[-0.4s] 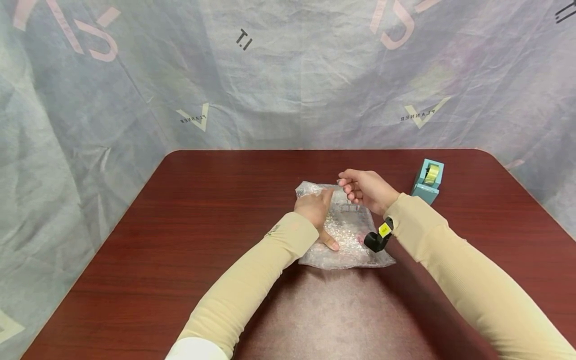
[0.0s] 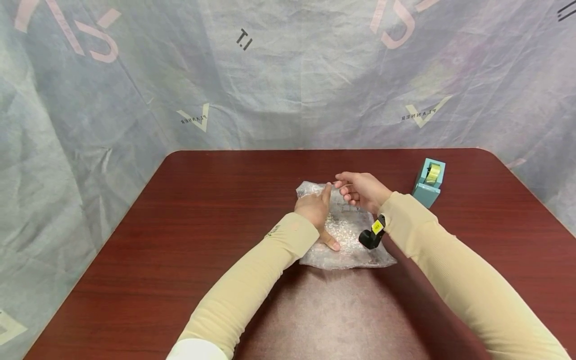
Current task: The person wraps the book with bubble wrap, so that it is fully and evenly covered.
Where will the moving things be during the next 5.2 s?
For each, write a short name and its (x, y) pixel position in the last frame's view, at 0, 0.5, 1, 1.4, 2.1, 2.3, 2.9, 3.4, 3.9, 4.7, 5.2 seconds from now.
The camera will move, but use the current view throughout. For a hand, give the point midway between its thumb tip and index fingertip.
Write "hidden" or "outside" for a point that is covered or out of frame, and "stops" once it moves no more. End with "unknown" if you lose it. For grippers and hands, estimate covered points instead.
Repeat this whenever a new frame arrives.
strip of clear tape: (331, 184) (339, 196) (339, 202) (340, 202) (342, 208) (343, 209) (343, 211) (344, 208) (342, 208) stops
left hand: (334, 215) (340, 218) (339, 220) (340, 219) (343, 222) (342, 223) (342, 222) (343, 223) (341, 224) stops
right hand: (338, 181) (341, 202) (342, 212) (342, 215) (342, 220) (342, 223) (348, 227) (351, 217) (351, 218) stops

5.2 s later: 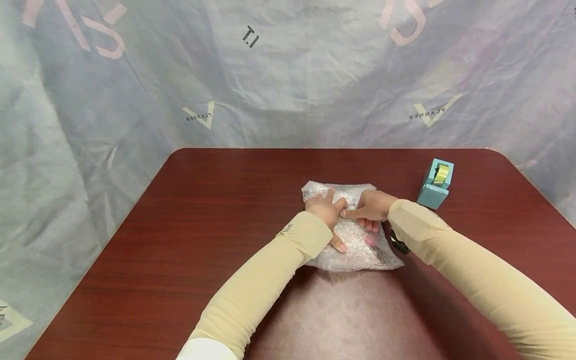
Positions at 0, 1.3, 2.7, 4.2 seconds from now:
right hand: (355, 223) (356, 215) (364, 205) (438, 187)

